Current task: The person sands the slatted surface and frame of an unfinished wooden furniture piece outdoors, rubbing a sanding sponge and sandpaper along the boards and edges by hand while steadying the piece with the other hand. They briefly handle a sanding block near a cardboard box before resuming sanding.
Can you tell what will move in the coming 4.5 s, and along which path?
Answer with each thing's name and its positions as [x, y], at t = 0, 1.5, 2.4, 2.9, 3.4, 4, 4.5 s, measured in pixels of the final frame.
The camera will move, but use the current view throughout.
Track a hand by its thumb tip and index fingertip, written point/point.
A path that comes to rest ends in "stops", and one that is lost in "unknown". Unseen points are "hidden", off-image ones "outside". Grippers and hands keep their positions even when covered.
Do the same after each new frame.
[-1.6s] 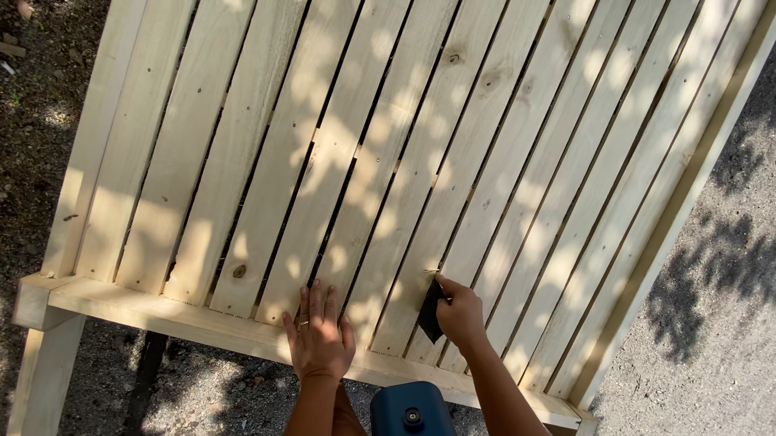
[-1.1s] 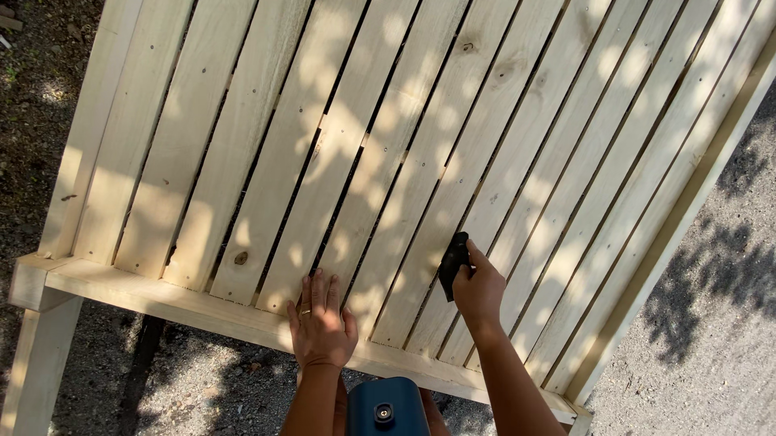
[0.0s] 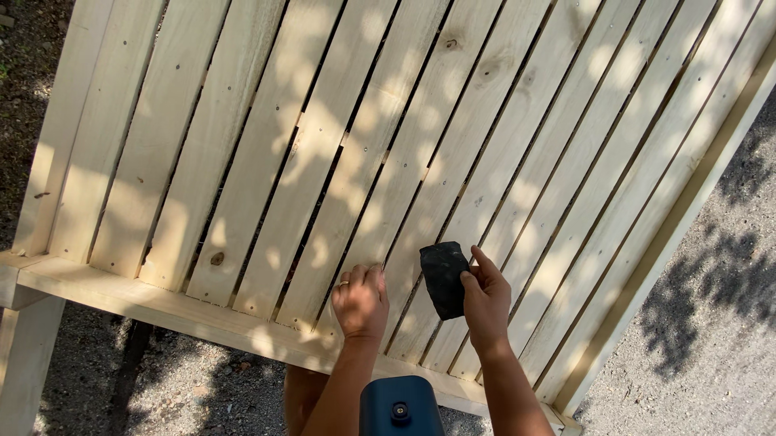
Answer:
black and tan sandpaper sheet: [445, 280] [429, 190] [412, 296] [430, 300] [427, 314] [434, 285] [496, 210]
left hand: [381, 276]/[377, 267] [310, 289]/[298, 259] [354, 298]/[345, 261] [345, 296]/[335, 262] [342, 295]/[331, 261] [336, 298]/[324, 265] [328, 299]/[315, 265]
right hand: [464, 270]/[475, 243] [417, 233]/[412, 202] [408, 319]/[404, 285] [409, 324]/[418, 288] [404, 332]/[419, 298] [408, 303]/[427, 273] [455, 238]/[480, 209]

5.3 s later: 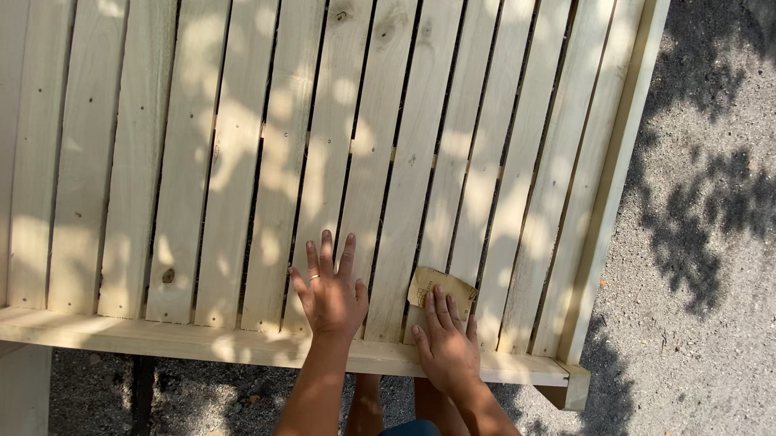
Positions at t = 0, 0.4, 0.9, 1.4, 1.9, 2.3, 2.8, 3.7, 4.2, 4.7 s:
black and tan sandpaper sheet: [443, 293] [482, 183] [495, 123] [482, 163] [463, 226] [517, 5] [451, 182] outside [394, 99] [369, 139]
left hand: [356, 285]/[348, 237] [408, 264]/[388, 205] [400, 271]/[377, 214] [399, 273]/[375, 217] [394, 163]/[371, 124] [386, 153]/[372, 120] [388, 166]/[374, 134] [396, 163]/[372, 129] [335, 158]/[310, 140] [363, 154]/[362, 131]
right hand: [416, 314]/[433, 279] [449, 217]/[469, 185] [460, 165]/[477, 136] [463, 201]/[469, 166] [454, 263]/[452, 223] [484, 52]/[493, 11] [440, 215]/[443, 178] [403, 36]/outside [388, 116]/[387, 104] [447, 59]/[464, 30]

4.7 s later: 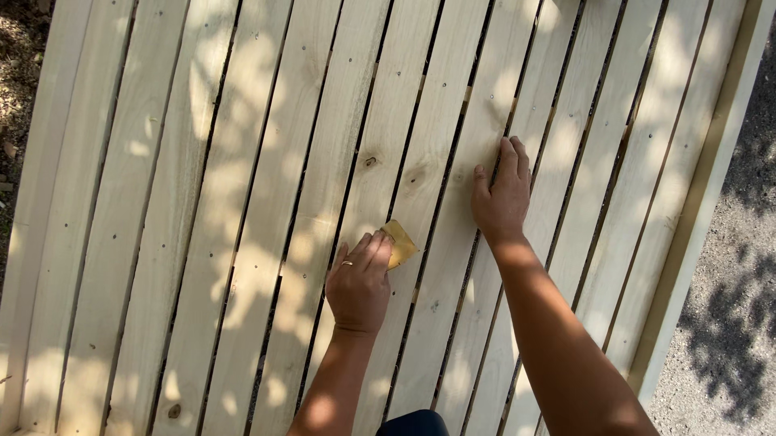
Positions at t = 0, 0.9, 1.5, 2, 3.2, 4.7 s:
black and tan sandpaper sheet: [390, 247] [382, 291] [394, 210] [420, 128] [360, 157] [337, 251]
left hand: [383, 261]/[384, 240] [404, 294]/[402, 255] [418, 215]/[415, 178] [440, 140]/[442, 107] [380, 180]/[381, 153] [354, 259]/[355, 229]
right hand: [478, 170]/[497, 142] [453, 195]/[481, 162] [449, 199]/[478, 166] [452, 201]/[481, 168] [459, 198]/[487, 164] [463, 192]/[492, 159]

